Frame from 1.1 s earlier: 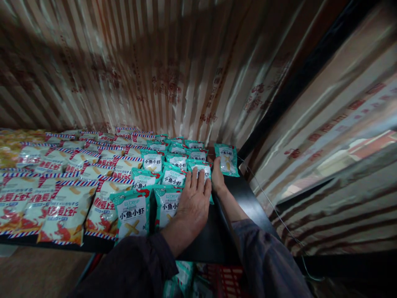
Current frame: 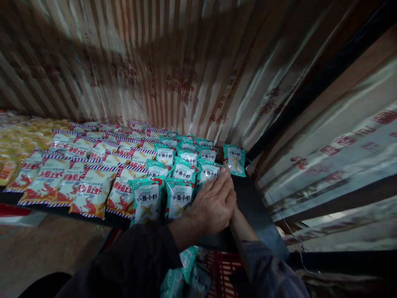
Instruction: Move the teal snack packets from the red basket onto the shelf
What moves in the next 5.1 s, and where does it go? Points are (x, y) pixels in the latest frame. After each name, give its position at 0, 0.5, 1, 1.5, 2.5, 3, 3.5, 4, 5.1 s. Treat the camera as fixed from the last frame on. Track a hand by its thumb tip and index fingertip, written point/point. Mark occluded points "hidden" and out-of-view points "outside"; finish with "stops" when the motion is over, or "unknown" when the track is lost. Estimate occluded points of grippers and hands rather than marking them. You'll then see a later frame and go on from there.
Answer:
teal snack packet: (208, 177) (206, 188) stops
teal snack packet: (147, 203) (147, 203) (148, 197) (158, 187) (157, 191) (155, 191) (154, 191) (153, 193) (149, 196)
teal snack packet: (179, 201) (179, 201) (171, 211) (178, 202) (175, 201) (176, 202) (176, 200) (177, 203) (176, 205)
left hand: (231, 206)/(233, 186) (190, 237)/(194, 213) (159, 228)/(157, 205) (155, 216)/(164, 200) (156, 211)/(158, 192) (152, 210)/(156, 190) (154, 212)/(157, 192) (155, 213)/(159, 197) (221, 237)/(215, 206)

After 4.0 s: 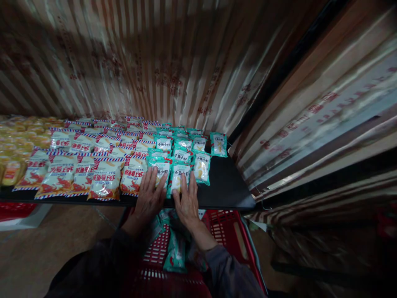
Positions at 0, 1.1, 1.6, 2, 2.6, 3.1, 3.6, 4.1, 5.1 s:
teal snack packet: (202, 168) (202, 168) (202, 166) (204, 158) (202, 156) (201, 156) (202, 158) (202, 160) (206, 159)
left hand: (164, 189)/(168, 175) (214, 196)/(209, 177) (210, 178)/(202, 168) (213, 173)/(208, 164) (209, 172)/(204, 163) (209, 171)/(201, 162) (212, 173)/(204, 163) (217, 183)/(209, 172) (214, 176)/(207, 168)
right hand: (176, 190)/(183, 174) (205, 175)/(213, 164) (205, 173)/(215, 162) (208, 167)/(212, 155) (204, 164)/(206, 154) (202, 165)/(204, 153) (206, 167)/(208, 155) (210, 176)/(212, 163) (209, 172)/(212, 162)

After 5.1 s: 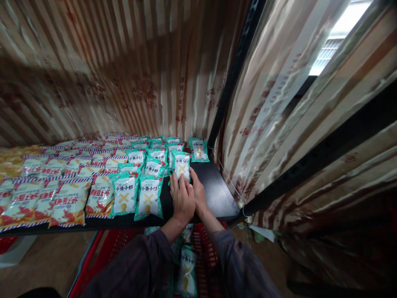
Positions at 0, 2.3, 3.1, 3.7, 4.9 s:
teal snack packet: (181, 166) (188, 149) stops
right hand: (185, 179)/(189, 169) (194, 157)/(194, 149) (193, 159)/(194, 151) (197, 158)/(198, 149) (197, 180)/(195, 170)

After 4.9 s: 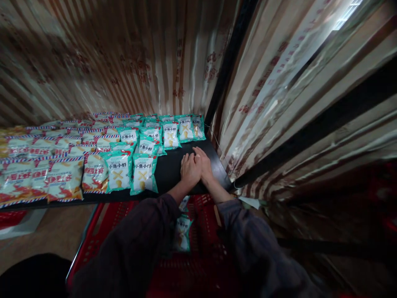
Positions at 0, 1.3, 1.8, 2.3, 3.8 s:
teal snack packet: hidden (166, 232) (165, 235) (166, 239) (144, 281)
left hand: (195, 159)/(194, 156) (168, 233)/(165, 230) (167, 231)/(165, 234) (165, 227)/(163, 226) outside/(137, 259)

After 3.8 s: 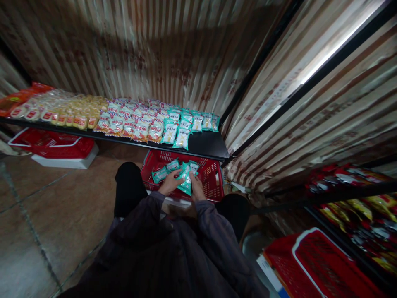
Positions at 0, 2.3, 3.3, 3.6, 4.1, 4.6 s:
teal snack packet: (185, 179) (182, 173) (178, 174) (181, 173) (185, 173) (182, 175)
left hand: (186, 180)/(183, 171) (168, 165)/(173, 169) (177, 172)/(174, 170) (176, 170)/(176, 170) (180, 174)/(178, 167) (181, 173)/(179, 171)
right hand: (191, 172)/(188, 173) (189, 180)/(194, 177) (186, 184)/(183, 174) (179, 182)/(185, 173) (186, 179)/(189, 174) (188, 179)/(186, 177)

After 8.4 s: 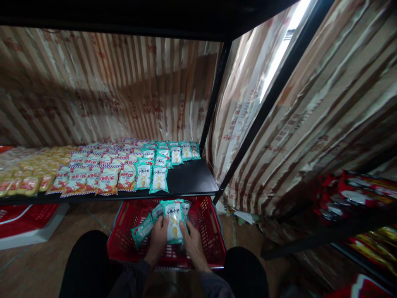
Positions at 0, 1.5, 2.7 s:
teal snack packet: (174, 221) (180, 203) (183, 194)
left hand: (169, 214)/(169, 221) (176, 202)/(175, 200) (182, 195)/(177, 191)
right hand: (181, 222)/(177, 223) (186, 206)/(185, 204) (188, 196)/(186, 196)

